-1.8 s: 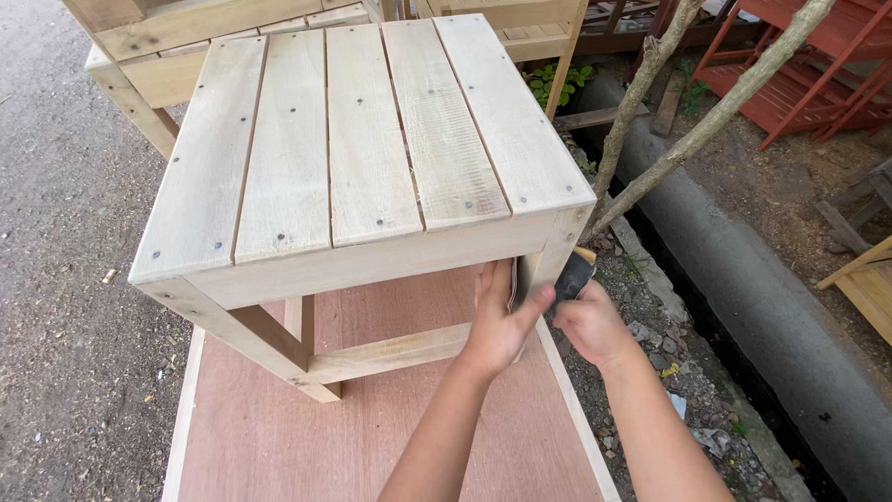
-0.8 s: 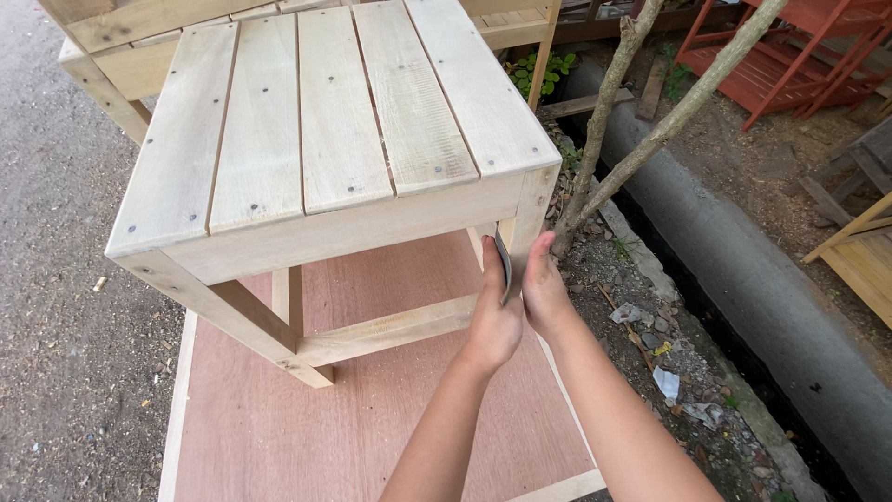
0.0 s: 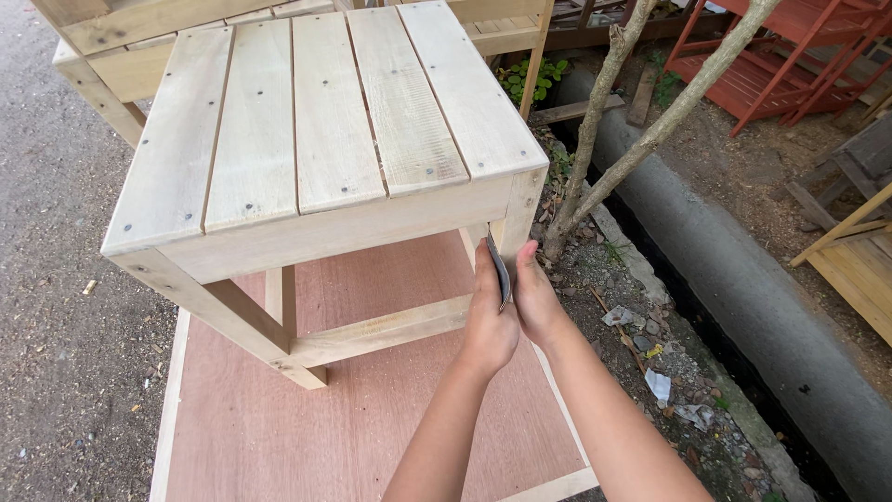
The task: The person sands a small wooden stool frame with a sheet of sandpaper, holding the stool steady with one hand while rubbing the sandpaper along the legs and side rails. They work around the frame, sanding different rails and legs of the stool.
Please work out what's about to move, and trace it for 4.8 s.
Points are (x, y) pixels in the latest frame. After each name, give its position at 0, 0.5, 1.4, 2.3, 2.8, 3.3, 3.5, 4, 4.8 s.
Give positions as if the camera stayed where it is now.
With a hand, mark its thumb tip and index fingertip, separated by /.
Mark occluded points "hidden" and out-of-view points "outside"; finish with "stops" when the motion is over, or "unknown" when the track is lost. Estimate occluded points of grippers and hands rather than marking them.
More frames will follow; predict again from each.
dark gray sandpaper sheet: (499, 271) (506, 267) (488, 259) (481, 247) (433, 333) (443, 302) (461, 305) (513, 301) (494, 319)
small pale wooden stool with slatted top: (334, 162) (335, 159) (329, 156) (339, 155) (352, 166) (391, 171) (406, 167) (431, 176) (413, 179)
left hand: (512, 284)/(482, 234) (501, 288)/(481, 232) (497, 273)/(481, 210) (486, 289)/(486, 235) (421, 350)/(452, 322) (391, 341)/(372, 299) (406, 339)/(376, 323) (449, 346)/(427, 320) (391, 360)/(385, 314)
right hand: (531, 243)/(481, 250) (536, 243)/(500, 228) (523, 248)/(497, 241) (522, 249)/(509, 238) (451, 354)/(440, 308) (476, 324)/(475, 308) (449, 354)/(429, 295) (500, 328)/(476, 275) (461, 335)/(452, 290)

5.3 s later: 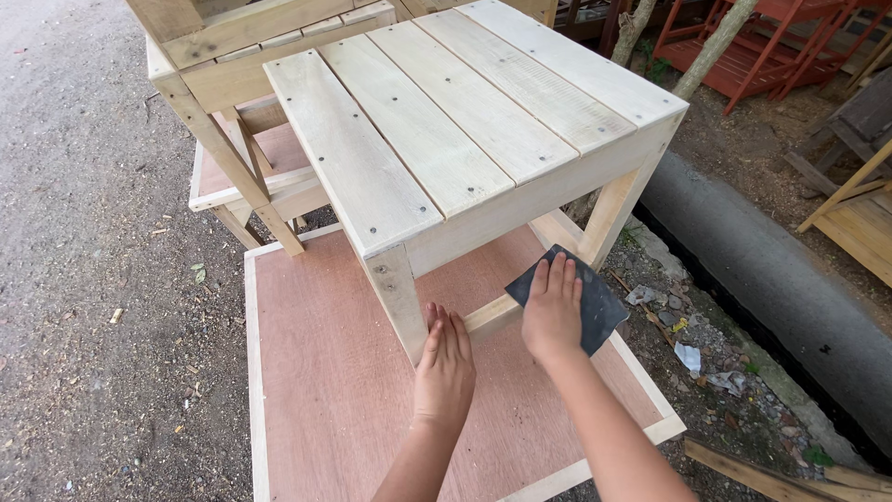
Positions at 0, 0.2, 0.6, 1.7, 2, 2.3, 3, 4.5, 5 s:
dark gray sandpaper sheet: (569, 298) (553, 318) (573, 300) (541, 319) (547, 310) (547, 308) (519, 320) (567, 279) (574, 265)
small pale wooden stool with slatted top: (463, 170) (458, 173) (453, 169) (442, 176) (438, 175) (436, 172) (430, 174) (425, 175) (423, 175)
left hand: (460, 356)/(450, 312) (475, 343)/(465, 295) (491, 345)/(466, 329) (483, 355)/(462, 336) (480, 357)/(458, 343) (479, 354)/(458, 338) (481, 356)/(456, 341) stops
right hand: (538, 312)/(539, 267) (530, 317)/(530, 271) (533, 322)/(537, 276) (516, 338)/(549, 283) (519, 342)/(552, 284) (515, 339)/(551, 285) (509, 334)/(559, 287) (538, 308)/(593, 270) (544, 292)/(603, 258)

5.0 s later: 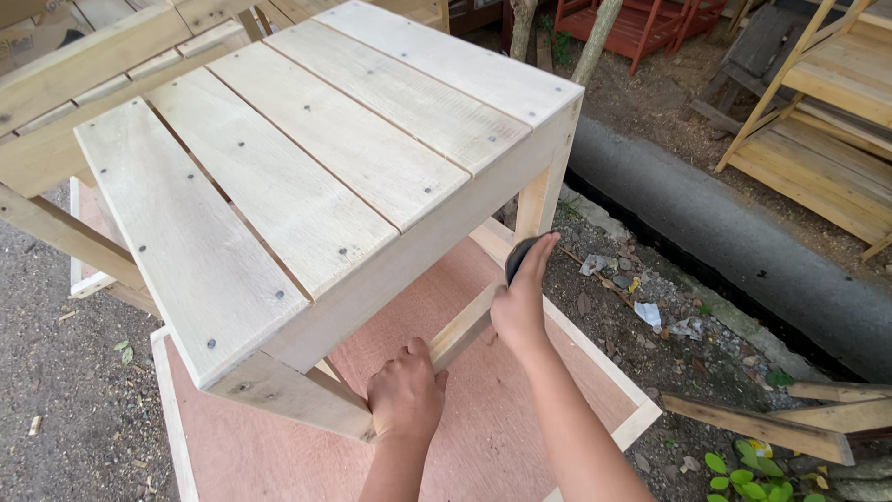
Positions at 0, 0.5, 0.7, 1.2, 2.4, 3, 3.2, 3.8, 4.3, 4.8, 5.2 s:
dark gray sandpaper sheet: (521, 258) (524, 281) (531, 251) (542, 200) (545, 200) (531, 269) (548, 205) (528, 265) (528, 264) (525, 249) (522, 265)
small pale wooden stool with slatted top: (337, 204) (333, 205) (329, 200) (323, 198) (357, 188) (369, 185) (361, 188) (349, 191) (344, 197) stops
left hand: (444, 379)/(416, 372) (440, 377)/(413, 364) (442, 377)/(413, 366) (438, 373)/(412, 372) (450, 366)/(424, 357) (458, 365)/(429, 358) (455, 367)/(427, 363) (450, 366)/(420, 361) stops
right hand: (498, 292)/(548, 245) (491, 279)/(526, 240) (500, 266)/(534, 222) (501, 245)/(544, 204) (507, 236)/(554, 191) (505, 252)/(545, 209) (507, 241)/(550, 197) (499, 253)/(540, 210) (492, 250)/(532, 208) (495, 251)/(535, 209) (497, 263)/(530, 222)

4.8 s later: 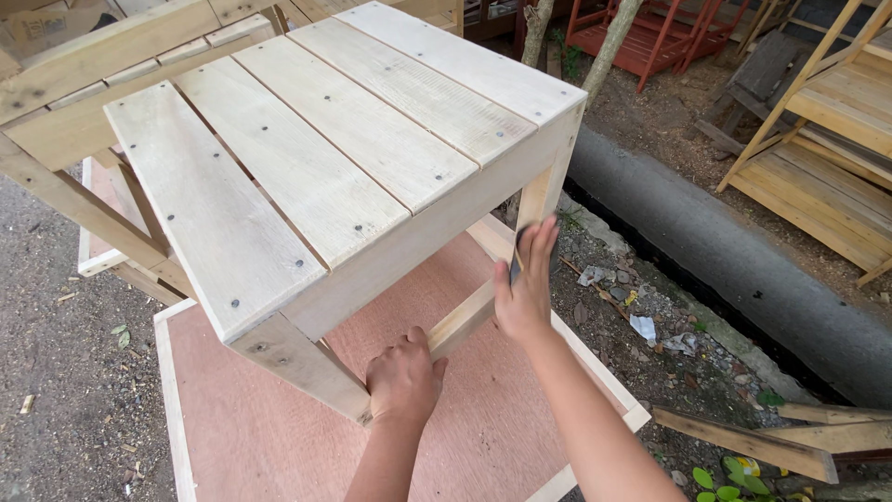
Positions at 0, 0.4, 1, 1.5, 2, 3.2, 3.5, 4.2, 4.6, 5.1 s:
dark gray sandpaper sheet: (525, 254) (521, 270) (520, 289) (555, 221) (567, 174) (526, 261) (544, 273) (562, 210) (571, 213) (572, 215)
right hand: (496, 254)/(537, 215) (498, 266)/(532, 228) (501, 281)/(530, 246) (542, 221)/(560, 189) (537, 201)/(564, 159) (480, 268)/(505, 227) (497, 271)/(513, 232) (508, 251)/(527, 207) (508, 249)/(524, 207) (504, 233)/(520, 196)

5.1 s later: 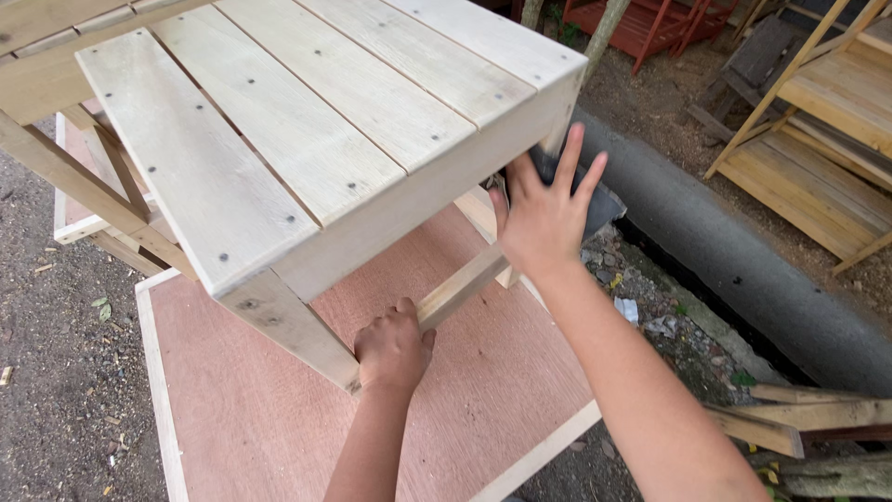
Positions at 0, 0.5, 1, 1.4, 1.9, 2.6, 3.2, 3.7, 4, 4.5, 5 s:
dark gray sandpaper sheet: (563, 194) (565, 202) (564, 198) (562, 195) (545, 240) (480, 293) (484, 308) (503, 282) (507, 280) (494, 304) (502, 289)
right hand: (494, 210)/(512, 173) (500, 214)/(511, 172) (496, 211)/(508, 169) (501, 204)/(515, 167) (486, 235)/(499, 201) (460, 321)/(444, 267) (465, 315)/(452, 263) (472, 298)/(479, 254) (472, 293)/(483, 248) (460, 306)/(469, 255) (469, 307)/(478, 257)

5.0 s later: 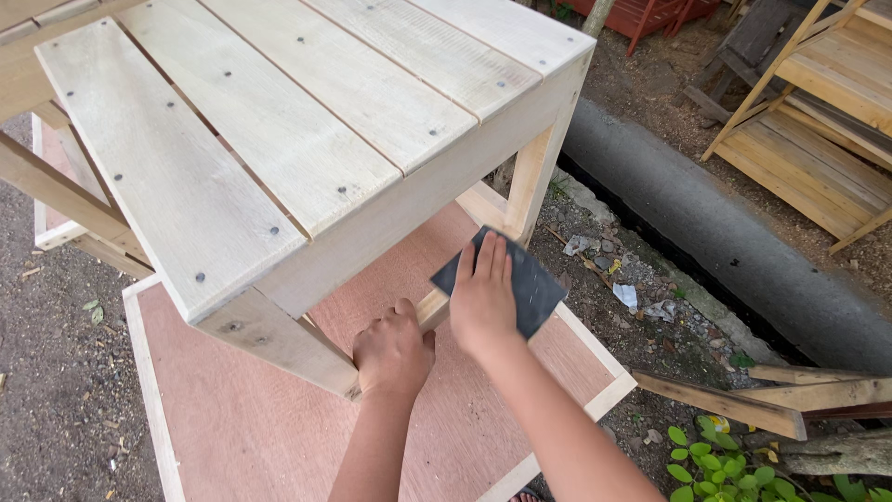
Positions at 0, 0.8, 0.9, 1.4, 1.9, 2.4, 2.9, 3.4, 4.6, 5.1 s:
dark gray sandpaper sheet: (502, 280) (489, 298) (507, 267) (488, 295) (488, 280) (500, 269) (484, 304) (491, 278) (503, 279) (509, 265)
small pale wooden stool with slatted top: (326, 151) (328, 154) (331, 149) (331, 152) (336, 151) (335, 150) (334, 158) (331, 162) (356, 153) (358, 152)
right hand: (468, 299)/(476, 249) (464, 300)/(460, 248) (467, 291)/(467, 244) (459, 299)/(453, 251) (467, 306)/(447, 254) (467, 293)/(460, 250) (457, 306)/(444, 254) (464, 290)/(461, 249) (471, 291)/(466, 245) (471, 285)/(468, 243)

